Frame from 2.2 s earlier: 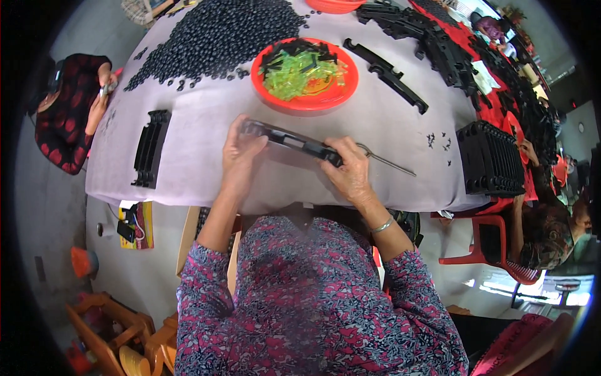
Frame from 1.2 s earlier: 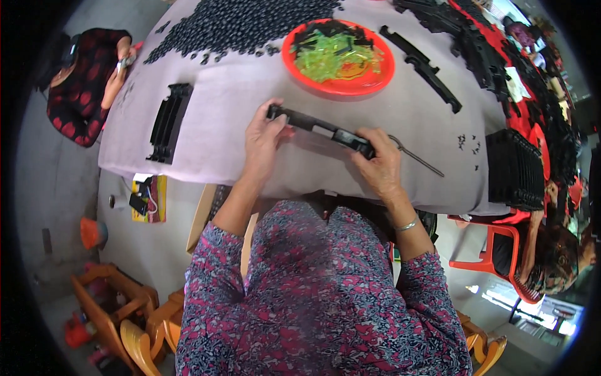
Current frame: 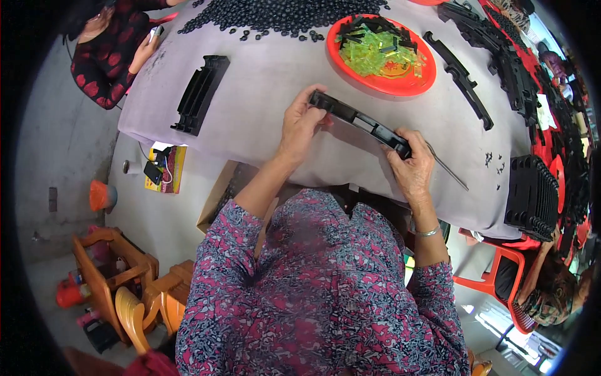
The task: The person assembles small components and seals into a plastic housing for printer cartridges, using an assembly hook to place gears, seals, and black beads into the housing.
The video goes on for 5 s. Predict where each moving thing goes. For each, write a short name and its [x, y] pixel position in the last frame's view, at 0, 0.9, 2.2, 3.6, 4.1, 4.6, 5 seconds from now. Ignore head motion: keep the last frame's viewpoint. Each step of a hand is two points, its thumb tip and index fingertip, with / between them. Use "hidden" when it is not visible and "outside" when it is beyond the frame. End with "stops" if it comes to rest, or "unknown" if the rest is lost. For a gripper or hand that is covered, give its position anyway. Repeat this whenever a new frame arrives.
long black plastic housing: [362, 121] [366, 122] [365, 122] [357, 123] [344, 146] [352, 181] [358, 155]
left hand: [321, 112]/[325, 90] [333, 101]/[332, 92] [333, 103]/[330, 91] [338, 111]/[317, 81] [346, 134]/[354, 130] [354, 195]/[355, 187] [338, 164]/[353, 142]
right hand: [392, 149]/[397, 131] [390, 147]/[400, 133] [389, 150]/[400, 135] [378, 157]/[395, 142] [342, 203]/[355, 155] [357, 199]/[365, 174] [365, 172]/[378, 154]

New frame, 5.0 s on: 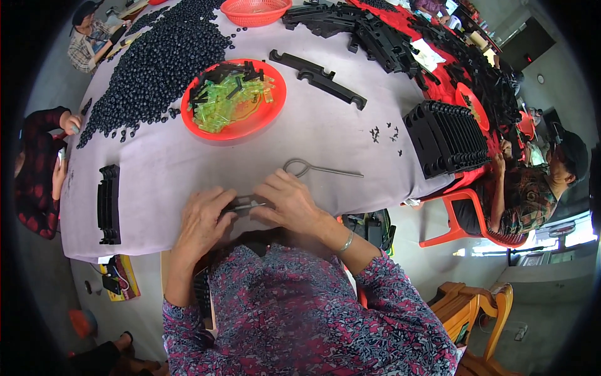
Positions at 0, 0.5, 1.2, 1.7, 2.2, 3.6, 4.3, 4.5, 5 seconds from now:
long black plastic housing: [242, 204] [247, 194] [247, 193] [246, 194] hidden [246, 192] [247, 193] [245, 195] [251, 192]
left hand: [230, 220]/[232, 196] [240, 204]/[238, 181] stops
right hand: [256, 215]/[258, 194] [258, 205]/[260, 183] [322, 149]/[315, 167] [295, 157]/[314, 176] [292, 157]/[310, 175] [288, 162]/[304, 175] unknown

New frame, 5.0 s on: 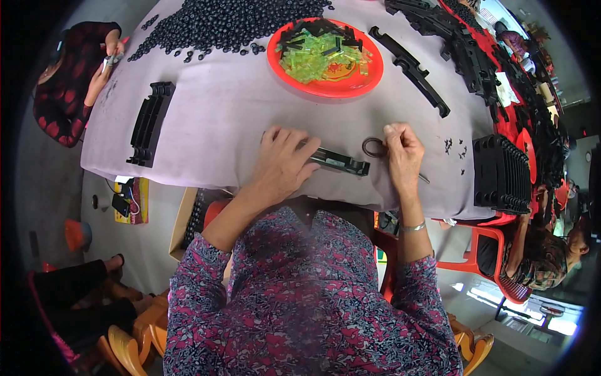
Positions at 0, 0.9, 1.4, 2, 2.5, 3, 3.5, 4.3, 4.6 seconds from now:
long black plastic housing: [320, 156] [320, 154] [319, 157] [317, 157] [310, 155] stops
small translucent green insert: hidden hidden [353, 72] [319, 155] [312, 154] [311, 154] [312, 154] [314, 155] [310, 152]
left hand: [312, 166]/[317, 141] [313, 164]/[320, 140] [311, 164]/[315, 130] [314, 168]/[319, 133] [305, 166]/[308, 142] [311, 165]/[313, 142] [314, 152]/[318, 147] [311, 155]/[314, 146] [308, 153]/[311, 145]
right hand: [386, 127]/[387, 140] [359, 63]/[365, 53] [355, 79]/[357, 73] [339, 160]/[338, 152] [332, 156]/[332, 151] [329, 154]/[330, 152] [324, 155]/[325, 152] [353, 147]/[354, 144] [329, 166]/[324, 153]

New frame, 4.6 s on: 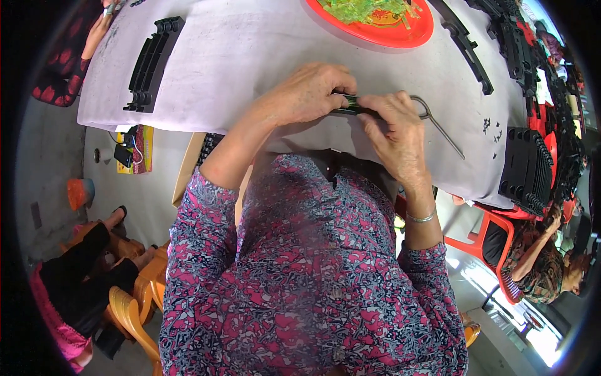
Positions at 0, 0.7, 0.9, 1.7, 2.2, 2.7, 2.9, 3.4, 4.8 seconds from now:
metal hook with ring handle: [438, 125] [437, 123] [437, 123] [473, 119] [403, 84] [396, 85] [387, 85] [379, 86] [376, 88]
left hand: [343, 101]/[346, 93] [344, 97]/[353, 74] [331, 107]/[337, 80] [330, 113]/[337, 89] stops
right hand: [367, 120]/[364, 103] [418, 102]/[427, 88] [414, 113]/[425, 94] [509, 96]/[489, 103] [454, 40]/[424, 83] [442, 42]/[415, 80] [424, 36]/[401, 82] [411, 34]/[396, 82] [411, 36]/[393, 85]

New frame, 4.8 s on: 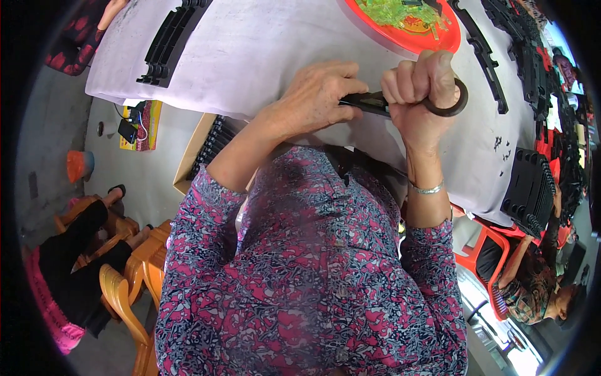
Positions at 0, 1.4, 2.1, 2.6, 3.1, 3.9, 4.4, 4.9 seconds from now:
long black plastic housing: [364, 101] [364, 101] [379, 110] [381, 119] stops
metal hook with ring handle: [413, 94] [417, 90] [479, 123] [458, 129] [448, 124] [440, 118] [429, 108] [451, 104]
left hand: [356, 113]/[362, 87] [356, 112]/[362, 92] [357, 119]/[363, 96] [361, 125]/[368, 103] [362, 127]/[370, 105] stops
right hand: [450, 51]/[424, 93] [440, 42]/[426, 86] [528, 115]/[504, 134] [507, 113]/[476, 138] [498, 105]/[466, 132] [482, 90]/[450, 124] [468, 74]/[443, 111] [486, 74]/[465, 108]

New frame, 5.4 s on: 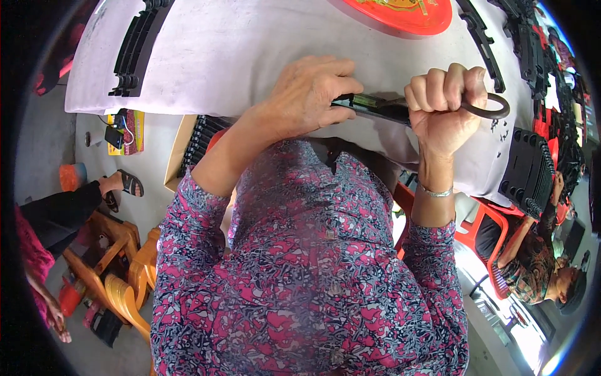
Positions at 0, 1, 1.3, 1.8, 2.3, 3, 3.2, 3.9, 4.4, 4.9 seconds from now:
metal hook with ring handle: [444, 102] [460, 96] [447, 93] stops
small black strip: hidden outside outside outside outside [330, 37] [340, 43] [363, 60] [363, 67] [381, 97]
left hand: [349, 113]/[355, 89] [349, 99]/[341, 67] [284, 22]/[292, 34] [297, 27]/[290, 66] [311, 46]/[298, 67] [311, 54]/[313, 45] [310, 58]/[315, 48] [328, 65]/[329, 56] [349, 75]/[346, 66] [347, 112]/[355, 78]
right hand: [483, 69]/[453, 105] [458, 70]/[455, 88] [435, 72]/[439, 73] outside outside [332, 43]/[338, 42] [345, 48]/[350, 40] [367, 80]/[369, 61] [372, 72]/[372, 73] [403, 95]/[403, 102]

